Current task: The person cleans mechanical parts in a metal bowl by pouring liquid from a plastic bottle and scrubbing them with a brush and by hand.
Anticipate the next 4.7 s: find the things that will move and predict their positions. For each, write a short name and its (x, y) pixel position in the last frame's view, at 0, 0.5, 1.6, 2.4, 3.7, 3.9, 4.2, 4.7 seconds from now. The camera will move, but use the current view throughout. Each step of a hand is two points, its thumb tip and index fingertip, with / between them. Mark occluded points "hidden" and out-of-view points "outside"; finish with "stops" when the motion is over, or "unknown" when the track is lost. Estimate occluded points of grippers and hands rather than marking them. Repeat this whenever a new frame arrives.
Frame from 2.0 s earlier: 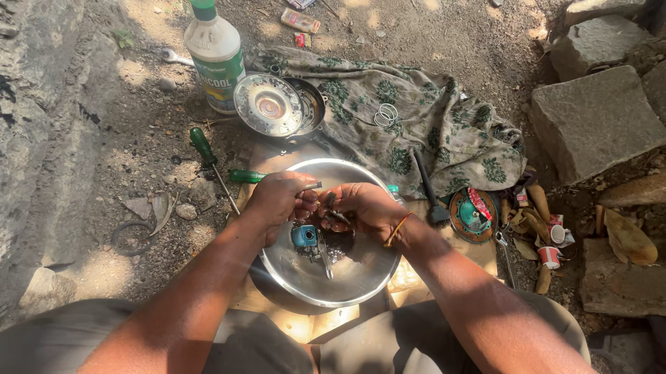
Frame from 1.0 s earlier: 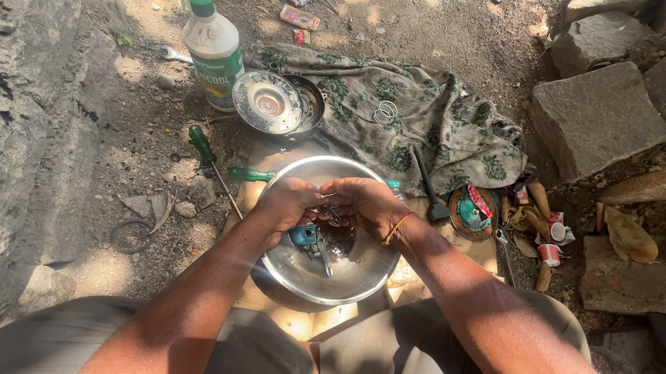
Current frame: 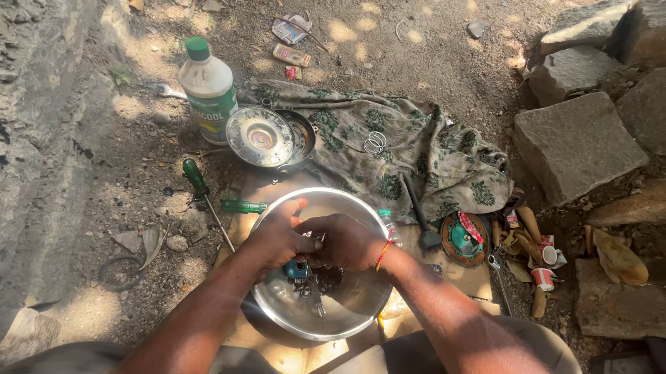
short dark metal tube: (312, 239) hidden (378, 161) stops
flat metal lever assembly: (316, 297) (316, 297) hidden hidden (316, 228) (315, 219) (319, 210) (322, 221)
left hand: (315, 245)/(303, 203) (317, 228)/(307, 216) (293, 246)/(296, 231) (293, 243)/(297, 234) (309, 227)/(318, 228) (309, 221)/(315, 229) (316, 219)/(315, 234) (319, 227)/(322, 231)
right hand: (310, 259)/(291, 234) (366, 165)/(361, 160) (294, 283)/(286, 268) (307, 284)/(298, 257) (339, 211)/(338, 207) (343, 220)/(343, 216) (331, 214)/(333, 205) (327, 199)/(331, 218)

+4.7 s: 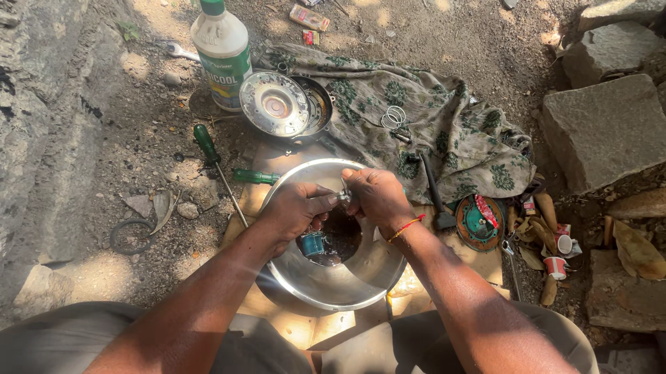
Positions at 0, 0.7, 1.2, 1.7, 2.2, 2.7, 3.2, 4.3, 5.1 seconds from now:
black-handled cleaning brush: (433, 190) (433, 190) (433, 190) (433, 190) (433, 190) (433, 190) (433, 190) (430, 185) (362, 187)
flat metal lever assembly: (342, 194) (339, 207) (341, 225) (329, 197) (327, 204) (324, 208) hidden (319, 213) (319, 207)
left hand: (337, 200)/(338, 205) (339, 218)/(334, 222) (337, 226)/(334, 227) (322, 197)/(323, 198) (328, 200)/(324, 213) (307, 222)/(310, 218) (311, 207)/(311, 202) (311, 205)/(312, 198) (307, 210)/(320, 198)
right hand: (345, 173)/(348, 193) (342, 188)/(341, 192) (346, 180)/(347, 186) (342, 197)/(339, 192) (339, 212)/(336, 208) (320, 244)/(324, 228) (321, 226)/(324, 225) (418, 203)/(444, 194) (345, 195)/(347, 190)

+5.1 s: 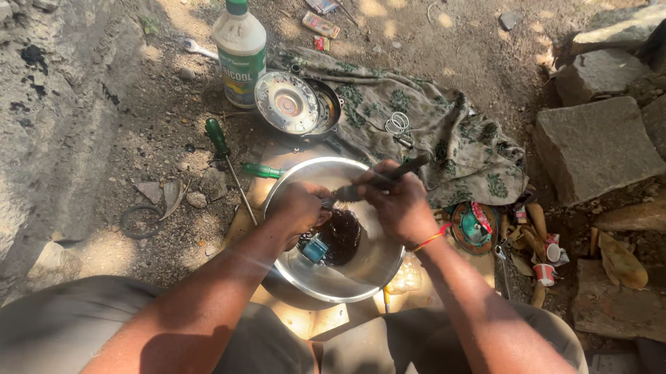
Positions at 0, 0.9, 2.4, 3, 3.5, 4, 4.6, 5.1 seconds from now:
black-handled cleaning brush: (379, 180) (366, 187) (365, 178) (370, 171) (369, 172) (367, 177) (339, 202) (383, 172)
flat metal lever assembly: (327, 203) (326, 205) (323, 197) (324, 196) hidden hidden (316, 188) (337, 203)
left hand: (315, 204)/(328, 194) (314, 198)/(328, 197) (326, 203)/(327, 185) (319, 205)/(323, 186) (327, 209)/(330, 189) (321, 203)/(326, 183) (313, 193)/(327, 178) (326, 208)/(331, 199)
right hand: (356, 190)/(358, 186) (357, 194)/(362, 189) (340, 186)/(344, 186) (350, 179)/(356, 182) (341, 186)/(346, 181) (344, 188)/(351, 184) (329, 213)/(334, 206) (356, 184)/(355, 179)

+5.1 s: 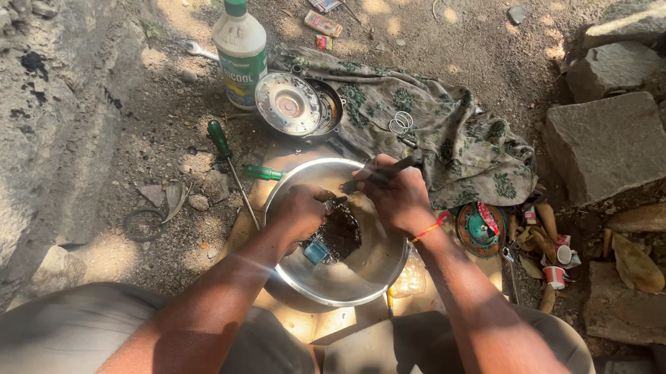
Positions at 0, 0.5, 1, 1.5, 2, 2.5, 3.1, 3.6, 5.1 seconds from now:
black-handled cleaning brush: (378, 173) (356, 185) (376, 182) (373, 181) (351, 205) (372, 172) (360, 181) (354, 187) (393, 226)
flat metal lever assembly: (334, 204) (330, 204) (327, 198) (317, 191) (324, 184) (313, 204) (313, 183) (313, 195) (369, 173)
left hand: (323, 209)/(328, 200) (321, 208)/(330, 203) (317, 195)/(325, 197) (315, 196)/(318, 186) (316, 194)/(320, 180) (322, 187)/(329, 196) (311, 188)/(320, 187) (306, 165)/(326, 178) (354, 180)/(349, 178)
right hand: (353, 185)/(351, 180) (339, 195)/(340, 191) (354, 188)/(356, 179) (347, 188)/(349, 182) (339, 215)/(342, 214) (352, 178)/(359, 173) (345, 188)/(354, 183) (332, 191)/(337, 187) (373, 250)/(378, 237)

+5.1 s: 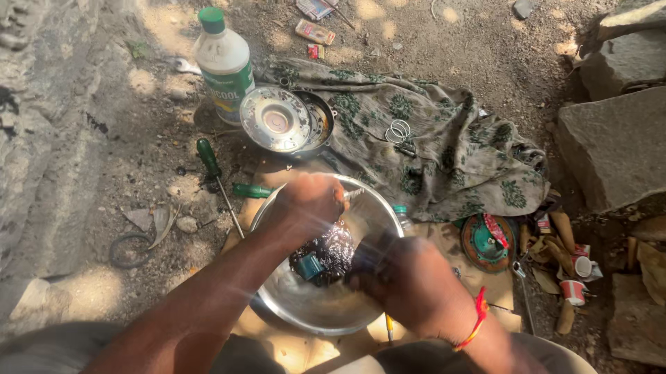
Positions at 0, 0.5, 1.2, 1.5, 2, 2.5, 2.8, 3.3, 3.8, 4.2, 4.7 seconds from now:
black-handled cleaning brush: (375, 255) (430, 193) (416, 196) (420, 189) (379, 256) (406, 221) (431, 209) (355, 213) (357, 205) (361, 194) (375, 198)
blue cylindrical part: (309, 267) (309, 267) (310, 230) (322, 229) (343, 227) (366, 145) (359, 151) stops
flat metal lever assembly: (351, 195) (358, 178) (369, 152) (369, 152) (369, 152) hidden hidden hidden hidden hidden hidden
small metal fitting: hidden hidden hidden hidden hidden hidden hidden (313, 233) (303, 229) (305, 230) (310, 220)
left hand: (339, 202)/(335, 199) (353, 157)/(344, 153) (307, 236)/(317, 221) (326, 255)/(328, 240) (358, 195)/(364, 211) (369, 129)/(357, 127) (322, 225)/(317, 224) (303, 240)/(312, 232) (308, 208)/(308, 212) (313, 209)/(310, 220) (306, 211)/(314, 214)
right hand: (354, 281)/(359, 267) (399, 214)/(402, 211) (383, 207)/(393, 209) (385, 204)/(393, 204) (364, 280)/(365, 269) (386, 244)/(380, 235) (400, 222)/(406, 220) (338, 236)/(346, 222) (327, 216)/(332, 208) (331, 209)/(337, 203) (335, 208)/(342, 202)

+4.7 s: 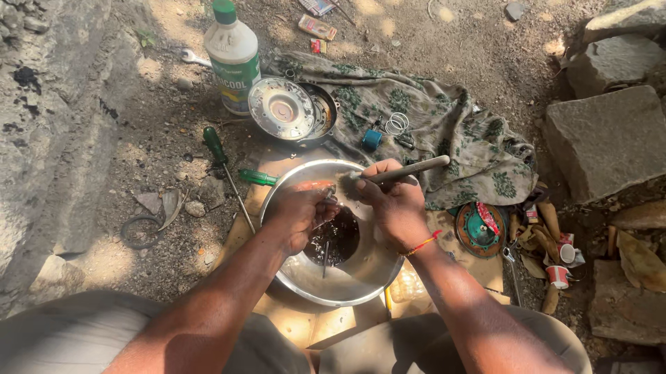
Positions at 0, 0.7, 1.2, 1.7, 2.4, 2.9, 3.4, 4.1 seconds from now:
black-handled cleaning brush: (393, 175) (380, 182) (380, 181) (385, 178) (411, 165) (395, 158) (590, 137) (580, 131)
left hand: (325, 189)/(331, 192) (323, 182)/(325, 183) (327, 180)/(333, 176) (327, 183)/(334, 188) (325, 189)/(324, 185) (327, 224)/(334, 220) (370, 174)/(363, 169) (335, 238)/(325, 217)
right hand: (355, 183)/(361, 178) (350, 198)/(357, 192) (350, 204)/(358, 195) (354, 187)/(361, 182) (371, 170)/(378, 168) (366, 174)/(375, 167) (512, 129)/(522, 124) (502, 123)/(511, 119)

